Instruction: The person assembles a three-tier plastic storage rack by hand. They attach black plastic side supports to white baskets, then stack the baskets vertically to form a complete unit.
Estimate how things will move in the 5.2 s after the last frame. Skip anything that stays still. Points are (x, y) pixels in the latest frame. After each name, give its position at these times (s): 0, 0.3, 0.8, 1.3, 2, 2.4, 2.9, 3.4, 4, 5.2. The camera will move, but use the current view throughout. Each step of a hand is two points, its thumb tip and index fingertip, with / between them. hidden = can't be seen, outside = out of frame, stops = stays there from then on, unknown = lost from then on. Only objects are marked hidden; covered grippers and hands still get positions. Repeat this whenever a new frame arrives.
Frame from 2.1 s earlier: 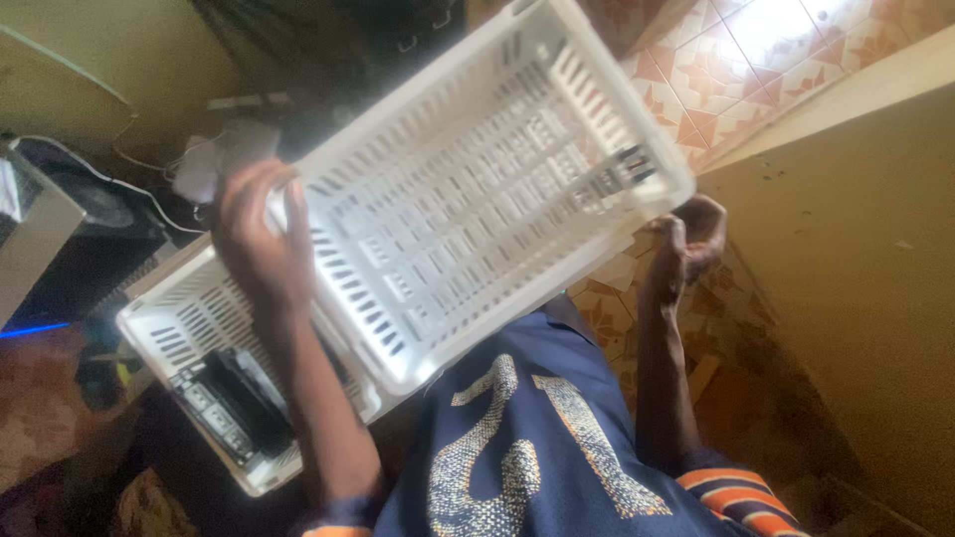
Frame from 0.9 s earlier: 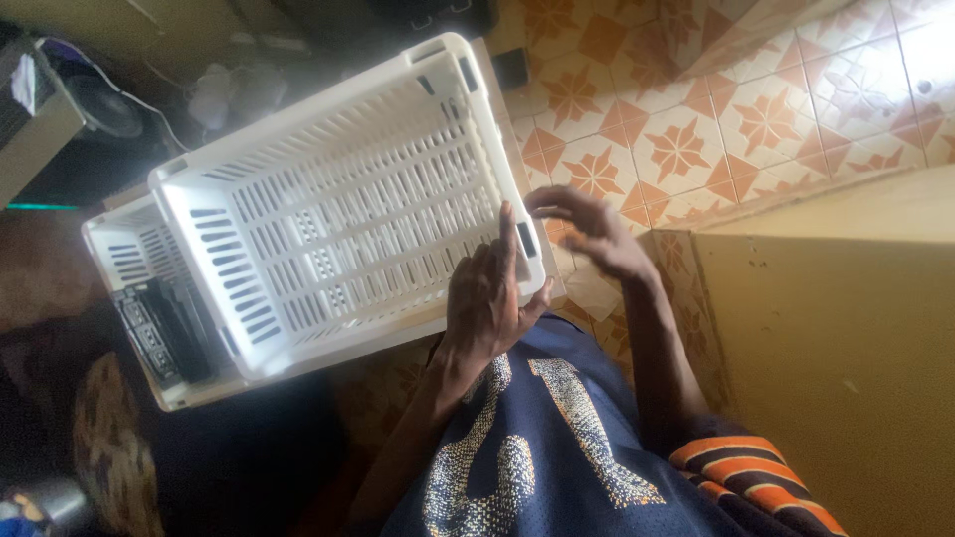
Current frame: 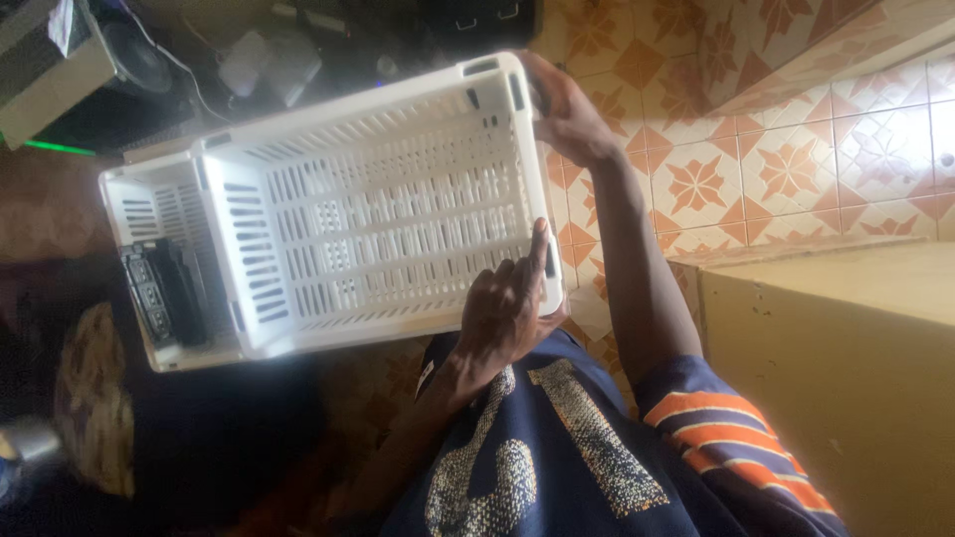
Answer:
white slotted plastic basket: (385, 221) (389, 217) (392, 214) (407, 216) (406, 197) (382, 199) stops
flat black plastic support: hidden hidden hidden hidden (192, 291) (192, 291) (192, 291) (192, 291) (182, 269) (400, 311)
left hand: (566, 297)/(532, 221) (569, 298)/(536, 221) (570, 288)/(537, 215) (586, 296)/(541, 216) (323, 297)/(311, 288) (306, 329)/(236, 282) (302, 332)/(247, 275) (292, 275)/(265, 265) (238, 280)/(258, 277) (369, 330)/(372, 295)
right hand: (509, 133)/(499, 54) (510, 132)/(504, 58) (544, 90)/(520, 51) (532, 84)/(519, 58) (513, 154)/(507, 118) (291, 281)/(276, 254) (260, 281)/(245, 257) (266, 281)/(247, 256) (268, 281)/(251, 255) (464, 279)/(460, 259)

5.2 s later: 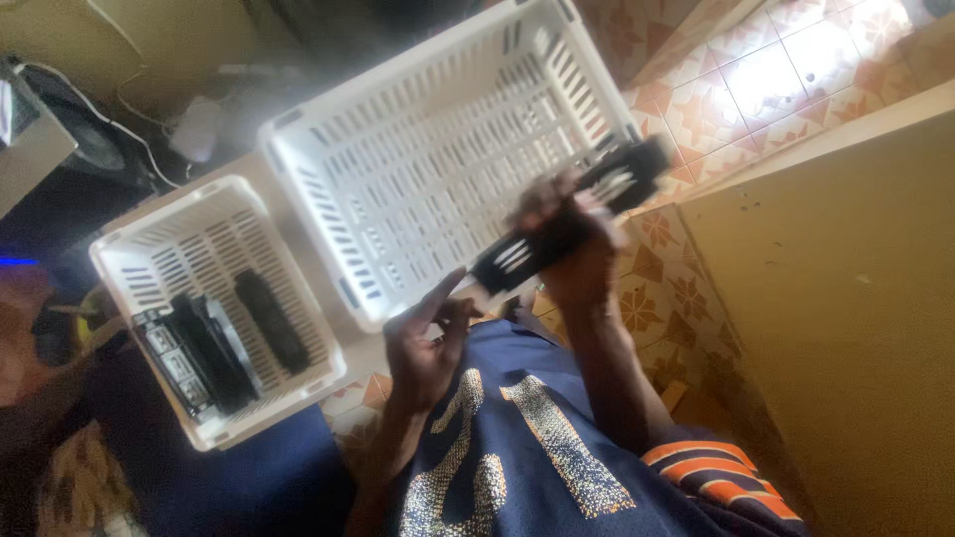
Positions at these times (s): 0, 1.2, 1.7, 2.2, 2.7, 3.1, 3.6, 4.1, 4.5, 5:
flat black plastic support: (567, 221) (713, 117) (659, 175) (631, 187) (644, 148) (665, 140) stops
flat black plastic support: (272, 321) (272, 321) (272, 321) (272, 321) (272, 321) (272, 321) (272, 321) (272, 321) (276, 320) (190, 311)
left hand: (468, 305)/(461, 271) (648, 193)/(621, 109) (637, 181)/(626, 140) (623, 185)/(612, 137) (579, 235)/(565, 201) (497, 288)/(491, 267) (346, 347)/(340, 341) (292, 334)/(250, 332) (298, 318)/(288, 313) (161, 334)/(230, 288)
right hand: (580, 206)/(566, 193) (680, 111)/(686, 95) (636, 141)/(637, 131) (604, 152)/(611, 140) (610, 179)/(626, 140) (600, 233)/(609, 239) (402, 307)/(399, 298) (332, 349)/(326, 293) (328, 353)/(320, 292) (347, 374)/(321, 294)

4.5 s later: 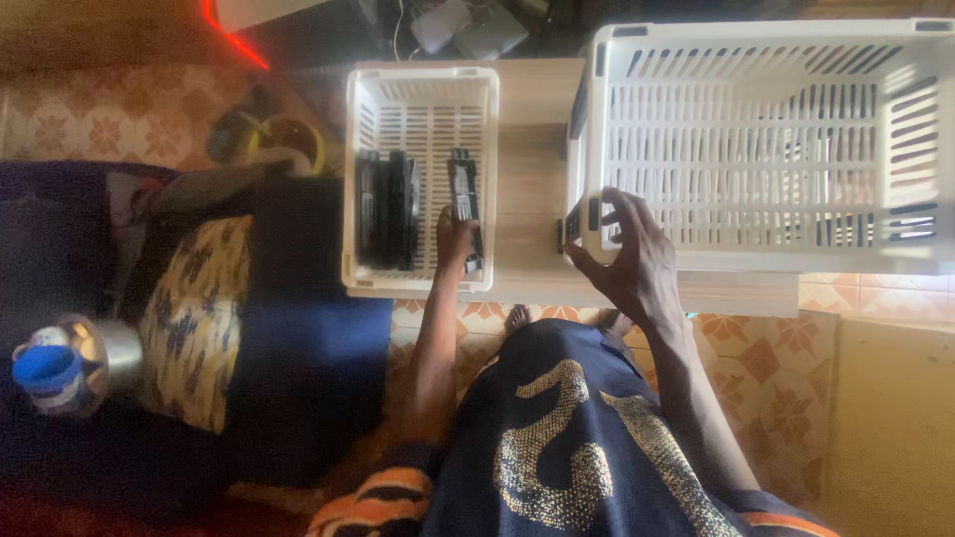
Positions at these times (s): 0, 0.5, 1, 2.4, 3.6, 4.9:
flat black plastic support: (466, 206) (525, 143) (538, 157) (600, 195) (619, 185) (619, 185)
black plastic corner support: (397, 209) (397, 209) (397, 209) (397, 209) (401, 198) (443, 306)
left hand: (477, 214)/(467, 206) (470, 155)/(538, 145) (505, 200)/(541, 154) (596, 226)/(597, 176) (420, 232)/(412, 230) (486, 280)/(482, 277)
right hand: (568, 248)/(603, 188) (580, 274)/(597, 191) (578, 270)/(591, 190) (579, 271)/(587, 183) (583, 258)/(602, 217) (511, 301)/(507, 256)

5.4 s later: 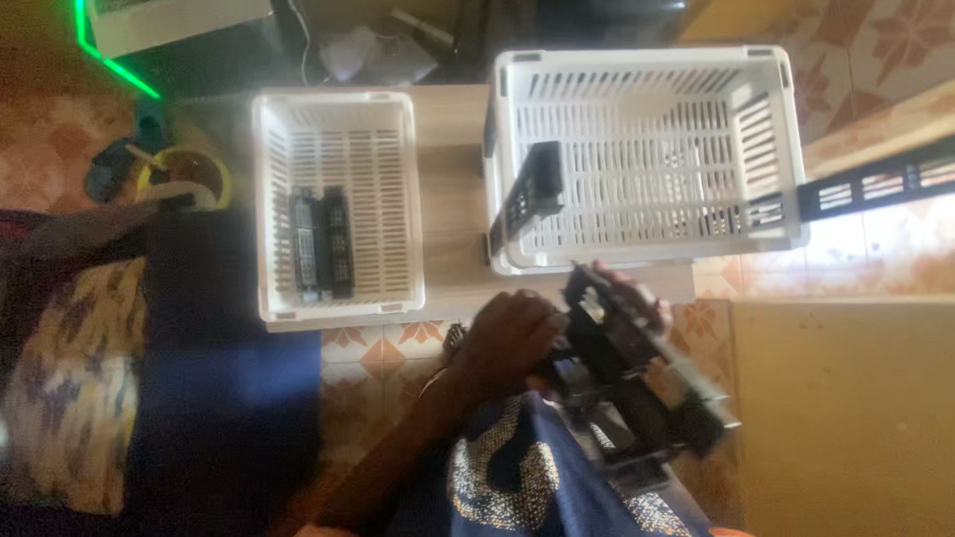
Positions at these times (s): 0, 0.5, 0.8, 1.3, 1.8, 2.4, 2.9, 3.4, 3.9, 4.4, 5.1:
black plastic corner support: (642, 373) outside outside outside outside outside outside outside (877, 39) (807, 25) (790, 45)
left hand: (566, 356)/(560, 323) (663, 295)/(666, 269) (727, 208)/(724, 202) (800, 65)/(806, 43) (750, 40)/(758, 34) outside outside outside outside outside (685, 175)/(684, 170)
right hand: (628, 333)/(646, 281) (941, 355)/outside outside outside (832, 70)/(839, 5) (811, 74)/(803, 10) (824, 76)/(807, 0) (803, 89)/(814, 10) (765, 119)/(780, 63) (762, 92)/(758, 62) (860, 206)/(855, 199)

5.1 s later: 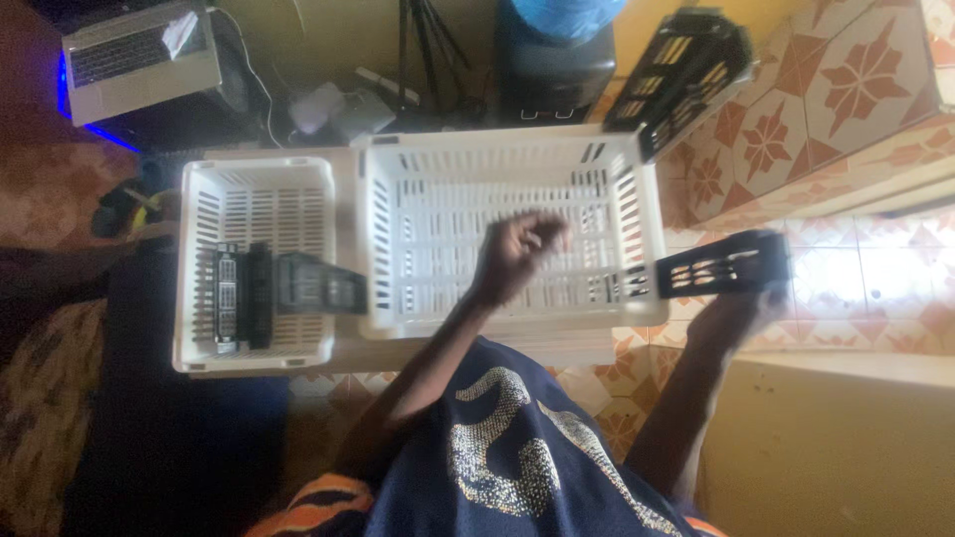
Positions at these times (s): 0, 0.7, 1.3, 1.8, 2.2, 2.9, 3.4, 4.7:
black plastic corner support: (239, 295) (239, 295) (280, 284) (279, 237) (273, 152) (315, 76) (347, 100) (351, 103)
left hand: (565, 234)/(569, 227) (392, 364)/(399, 362) (278, 296)/(261, 295) (275, 252)/(289, 236) (230, 184)/(267, 155) (301, 112)/(315, 88) (351, 168)/(342, 135) (347, 156)/(329, 106)
right hand: (757, 257)/(756, 249) (457, 282)/(460, 282) (454, 271)/(451, 260) (441, 291)/(434, 278) (391, 296)/(387, 277) (381, 284)/(382, 260) (372, 272)/(374, 250) (381, 277)/(380, 258)

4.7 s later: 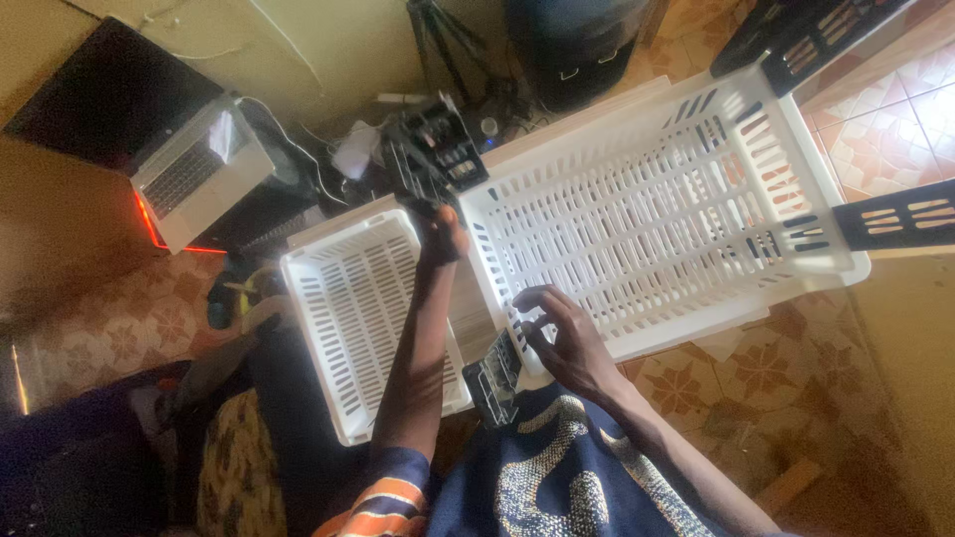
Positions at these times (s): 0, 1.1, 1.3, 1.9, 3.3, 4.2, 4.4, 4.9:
white slotted plastic basket: (373, 325) (373, 325) (373, 325) (373, 325) (477, 461) (709, 405) (722, 399) (779, 282)
black plastic corner support: (433, 154) (443, 184) (455, 191) (475, 170) (535, 287) (535, 287) (535, 287) hidden
left hand: (445, 210)/(410, 165) (440, 199)/(443, 157) (480, 210)/(466, 168) (456, 269)/(424, 258) (572, 465)/(578, 473) (555, 491)/(516, 449) (566, 500)/(510, 428) (459, 317)/(425, 228)
right hand: (525, 327)/(516, 308) (479, 180)/(479, 171) (495, 190)/(488, 178) (505, 178)/(501, 169) (595, 489)/(589, 451) (776, 421)/(784, 425) (778, 410)/(779, 406) (841, 343)/(851, 300)

